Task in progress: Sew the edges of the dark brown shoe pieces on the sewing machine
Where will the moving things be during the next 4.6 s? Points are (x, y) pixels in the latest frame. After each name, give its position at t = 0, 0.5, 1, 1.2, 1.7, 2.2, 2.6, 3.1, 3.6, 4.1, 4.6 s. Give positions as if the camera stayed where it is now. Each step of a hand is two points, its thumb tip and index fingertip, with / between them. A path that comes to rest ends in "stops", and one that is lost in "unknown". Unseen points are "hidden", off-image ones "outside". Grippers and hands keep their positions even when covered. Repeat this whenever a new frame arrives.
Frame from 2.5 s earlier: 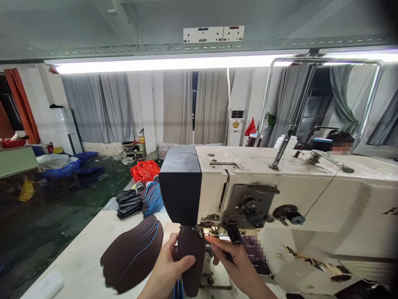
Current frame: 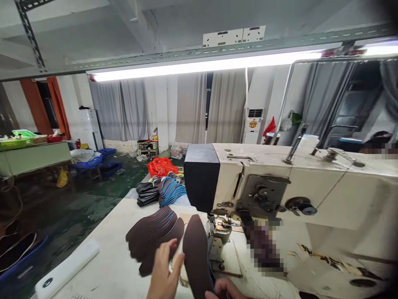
dark brown shoe piece: hidden (206, 249) (207, 247) (206, 245) (207, 245) (208, 245) (213, 241) (209, 224) (190, 225) (195, 240) (212, 246)
small dark thread snips: hidden (244, 270) (240, 249) (240, 247) (240, 245) stops
left hand: (178, 251)/(177, 239) (209, 257)/(202, 226) (209, 252)/(204, 226) (209, 255)/(204, 228) (211, 249)/(205, 223) (214, 230)/(204, 218) (218, 237)/(209, 225) (215, 231)/(210, 219) (215, 227)/(209, 226) (209, 229)/(207, 223) (217, 242)/(213, 233)

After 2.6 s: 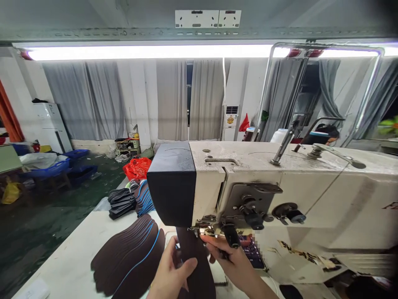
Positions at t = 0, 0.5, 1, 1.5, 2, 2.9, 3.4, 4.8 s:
dark brown shoe piece: (194, 257) (189, 237) (167, 243) (173, 263) (192, 266) (183, 257) (186, 237) (177, 227)
left hand: (199, 255)/(190, 237) (195, 248)/(190, 230) (195, 241)/(190, 239) (188, 247)/(186, 236) (197, 264)/(193, 249) (191, 257)/(190, 239) (195, 241)/(188, 226) (189, 218)/(187, 215)

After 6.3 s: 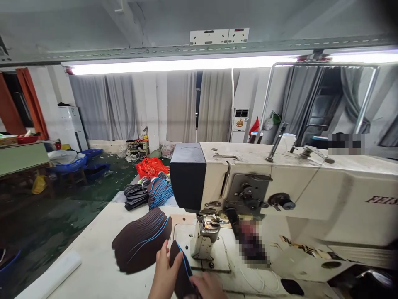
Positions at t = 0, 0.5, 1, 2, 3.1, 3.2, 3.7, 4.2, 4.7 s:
dark brown shoe piece: (179, 270) (178, 262) (196, 248) (194, 249) (193, 247) (193, 245) (199, 242) (199, 232) (194, 222)
small dark thread snips: hidden hidden hidden (226, 253) (227, 243) stops
left hand: (179, 251)/(167, 241) (177, 247)/(176, 241) (204, 241)/(202, 226) (202, 245)/(201, 226) unknown

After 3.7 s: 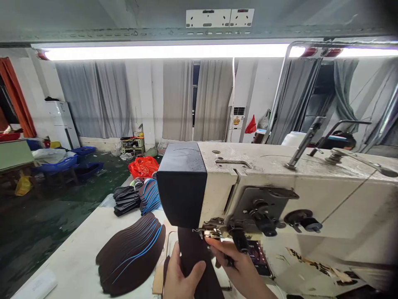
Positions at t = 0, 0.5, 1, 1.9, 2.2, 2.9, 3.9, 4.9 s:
dark brown shoe piece: (196, 262) (196, 249) (190, 237) (181, 279) (198, 272) (190, 265) (189, 234) (150, 234)
left hand: (203, 257)/(189, 234) (202, 262)/(195, 237) (197, 239)/(190, 232) (196, 261)/(192, 244) (201, 269)/(194, 252) (192, 271)/(187, 242) (197, 234)/(190, 226) (151, 234)/(153, 219)

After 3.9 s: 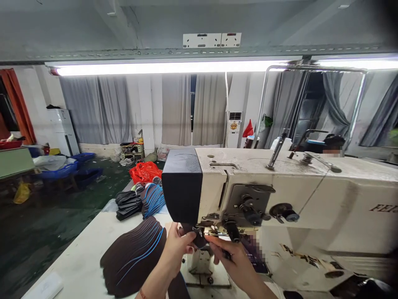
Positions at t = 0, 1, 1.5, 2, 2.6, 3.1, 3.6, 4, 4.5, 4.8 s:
dark brown shoe piece: (190, 231) (154, 231) (144, 262) stops
dark brown shoe piece: hidden hidden hidden (193, 273) (193, 266) (189, 265) (189, 261) (193, 258) (198, 255) (196, 241)
small dark thread snips: (226, 254) hidden hidden (230, 280) (229, 273) (226, 262) (226, 257) stops
left hand: (197, 231)/(190, 225) (154, 233)/(156, 219) (161, 268)/(160, 254) (204, 262)/(195, 232) (202, 254)/(195, 232) (190, 280)/(190, 254) (193, 272)/(187, 245) (196, 254)/(182, 237) (204, 260)/(195, 242) (198, 250)/(193, 230)

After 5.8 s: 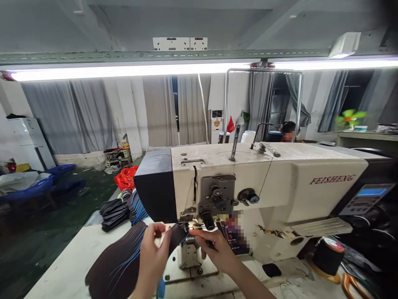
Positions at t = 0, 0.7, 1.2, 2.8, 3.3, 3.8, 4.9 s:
dark brown shoe piece: (170, 243) (185, 258) (179, 255) (173, 223) (156, 214) hidden hidden
stack of brown and blue shoe pieces: (118, 263) (118, 263) (118, 263) (118, 263) (118, 263) (126, 264) outside
left hand: (182, 240)/(179, 243) (187, 259)/(183, 251) (179, 264)/(178, 247) (181, 222)/(182, 213) (163, 228)/(163, 216) (117, 240)/(110, 237) outside/(89, 278)

